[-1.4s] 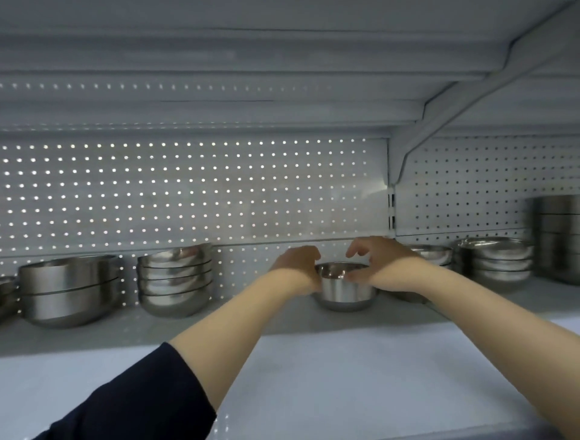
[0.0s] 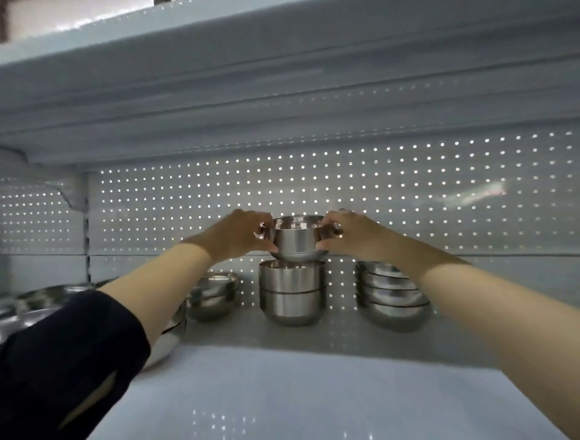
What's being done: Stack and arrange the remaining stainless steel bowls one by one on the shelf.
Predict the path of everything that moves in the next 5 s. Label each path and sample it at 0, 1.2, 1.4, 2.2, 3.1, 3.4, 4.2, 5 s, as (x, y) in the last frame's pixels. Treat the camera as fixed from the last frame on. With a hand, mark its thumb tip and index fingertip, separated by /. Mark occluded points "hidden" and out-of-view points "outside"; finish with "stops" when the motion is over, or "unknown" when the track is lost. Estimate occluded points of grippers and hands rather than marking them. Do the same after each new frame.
straight-sided steel bowl: (296, 238) (292, 255) stops
small rounded steel bowl: (382, 269) (395, 266) (390, 268) stops
left hand: (276, 250)/(270, 238) (369, 284)/(379, 279) (369, 296)/(378, 272) (357, 304)/(366, 284) (361, 305)/(363, 282) (360, 310)/(366, 298) (391, 297)/(375, 294) (391, 299)/(376, 292)
right hand: (315, 244)/(319, 226) (420, 275)/(415, 277) (412, 278)/(413, 278) (408, 282)/(410, 280) (405, 278)/(412, 256) (407, 295)/(419, 250) (401, 281)/(422, 245) (400, 281)/(422, 245)

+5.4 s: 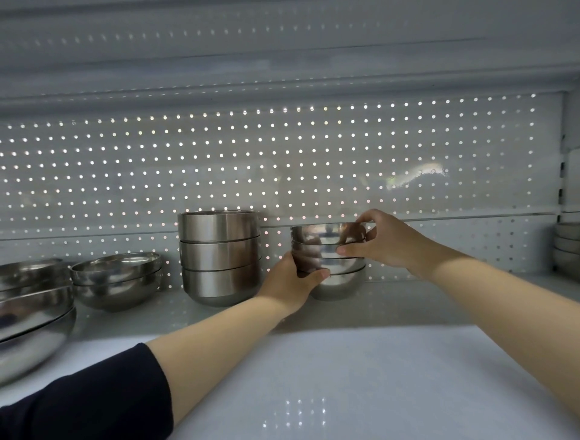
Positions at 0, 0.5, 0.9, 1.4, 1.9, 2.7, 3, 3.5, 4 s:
small rounded steel bowl: (328, 233) (326, 234) (327, 234) (326, 234) (310, 233) stops
pair of nested rounded steel bowls: (31, 333) (31, 333) (31, 333) (31, 333) (31, 333) (77, 326) (72, 323) (82, 300) (136, 230)
left hand: (325, 267)/(313, 262) (326, 268)/(313, 261) (325, 267)/(314, 260) (325, 269)/(311, 262) (280, 260)/(274, 228) outside outside outside (71, 251)/(79, 244)
right hand: (334, 250)/(351, 220) (342, 244)/(344, 245) (342, 239)/(343, 244) (342, 239)/(347, 246) (310, 212)/(308, 203) outside outside outside/(24, 291) (75, 254)/(148, 203)

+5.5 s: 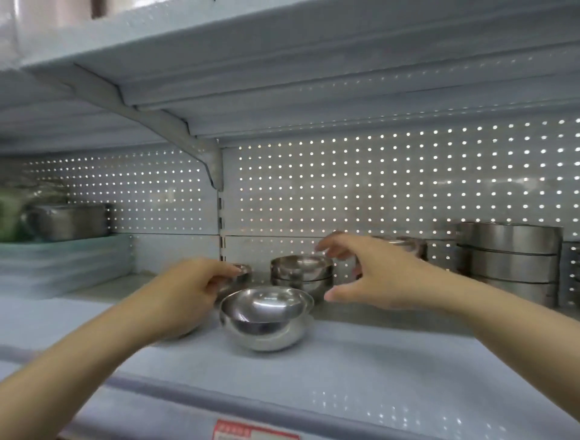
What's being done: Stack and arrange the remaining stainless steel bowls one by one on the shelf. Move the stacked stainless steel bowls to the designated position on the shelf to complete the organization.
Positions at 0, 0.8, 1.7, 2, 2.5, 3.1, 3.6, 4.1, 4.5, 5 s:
rounded steel bowl: (266, 318) (267, 312) (300, 243) (302, 251) (301, 257) stops
rounded steel bowl: (179, 333) (179, 333) (179, 333) (179, 333) (179, 333) (179, 333) (169, 307) (218, 252) (217, 264) (213, 262)
left hand: (219, 282)/(248, 269) (239, 340)/(251, 310) (279, 255)/(284, 251) (272, 261)/(281, 252) (267, 265)/(277, 264) (242, 248)/(248, 222) (120, 329)/(152, 310) (195, 259)/(203, 261) (182, 268)/(197, 270) (197, 254)/(205, 231)
right hand: (321, 295)/(309, 245) (284, 342)/(303, 325) (300, 248)/(317, 231) (302, 255)/(319, 238) (302, 261)/(320, 248) (291, 251)/(304, 223) (187, 318)/(197, 313) (232, 256)/(237, 256) (233, 269)/(238, 270) (234, 263)/(239, 255)

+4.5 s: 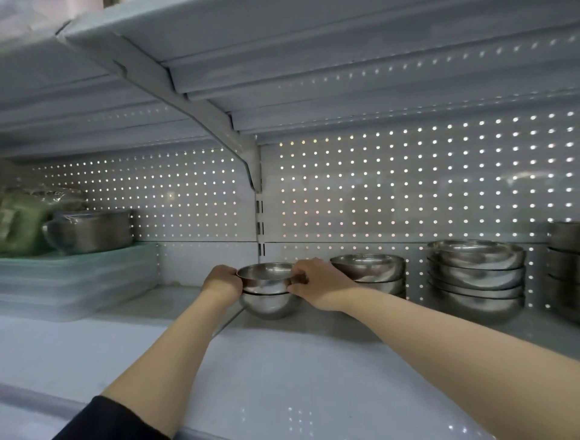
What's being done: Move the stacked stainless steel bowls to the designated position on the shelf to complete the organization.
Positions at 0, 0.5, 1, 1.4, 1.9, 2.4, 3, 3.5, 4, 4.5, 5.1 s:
rounded steel bowl: (267, 278) (277, 278) (301, 287) hidden hidden hidden hidden hidden hidden hidden hidden
left hand: (225, 283)/(240, 283) (245, 267)/(249, 240) (480, 315)/(492, 293) outside unknown
right hand: (289, 283)/(292, 283) (297, 278)/(299, 268) (549, 329)/(537, 311) outside unknown

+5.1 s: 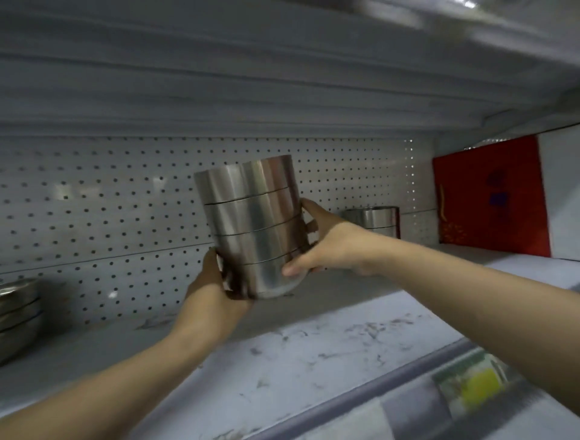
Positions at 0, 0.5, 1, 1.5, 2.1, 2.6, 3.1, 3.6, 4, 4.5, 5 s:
tall stack of four steel bowls: (254, 227) (443, 201) (435, 215) (413, 224) (412, 224) (410, 225) (406, 225) (411, 219) stops
stack of three steel bowls: (375, 223) (375, 223) (375, 223) (375, 223) (375, 223) (375, 223) (375, 223) (375, 223) (363, 240) stops
left hand: (253, 289)/(246, 269) (451, 254)/(413, 215) (444, 253)/(414, 222) (414, 257)/(388, 229) (407, 254)/(386, 230) (405, 255)/(380, 228) (402, 257)/(377, 231) (333, 260)/(327, 248) (357, 275)/(339, 256) (347, 279)/(330, 259) (342, 274)/(330, 260)
right hand: (283, 270)/(287, 207) (487, 234)/(469, 185) (463, 238)/(458, 198) (437, 245)/(425, 213) (432, 246)/(421, 213) (431, 248)/(419, 214) (426, 245)/(416, 214) (386, 242)/(374, 198) (374, 256)/(373, 200) (368, 258)/(373, 200) (371, 252)/(371, 198)

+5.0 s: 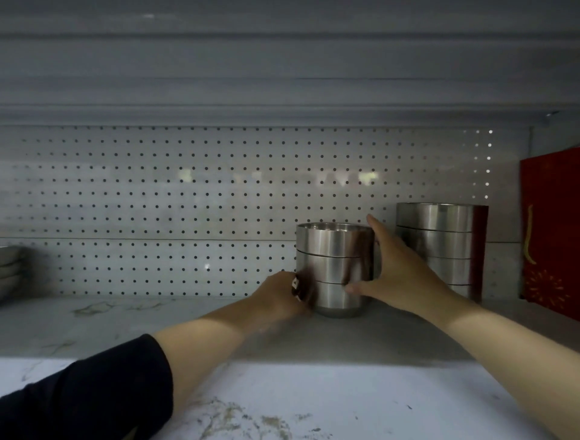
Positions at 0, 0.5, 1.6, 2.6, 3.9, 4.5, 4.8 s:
straight-sided steel bowl: hidden outside outside outside outside outside (170, 203)
short stack of straight-sided steel bowls: hidden outside outside outside outside (33, 241) (188, 245)
stack of three steel bowls: (333, 269) (297, 252) stops
left hand: (307, 310)/(305, 286) outside/(36, 293) outside outside outside outside/(8, 257) (139, 288)/(159, 248)
right hand: (340, 290)/(364, 212) (69, 296)/(109, 232) outside outside outside outside (117, 247)/(181, 226)

